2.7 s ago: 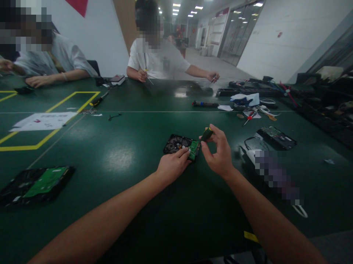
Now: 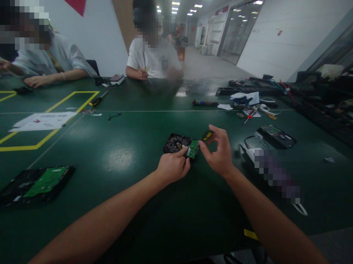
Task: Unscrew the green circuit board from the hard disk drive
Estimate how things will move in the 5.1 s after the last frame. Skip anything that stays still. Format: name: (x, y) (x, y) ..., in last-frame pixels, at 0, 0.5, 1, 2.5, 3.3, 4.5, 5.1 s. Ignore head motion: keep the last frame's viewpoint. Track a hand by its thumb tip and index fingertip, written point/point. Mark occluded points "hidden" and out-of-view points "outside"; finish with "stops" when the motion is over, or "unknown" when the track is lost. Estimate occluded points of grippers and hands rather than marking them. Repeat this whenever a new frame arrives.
left hand: (189, 159)/(183, 162) (189, 159)/(188, 151) stops

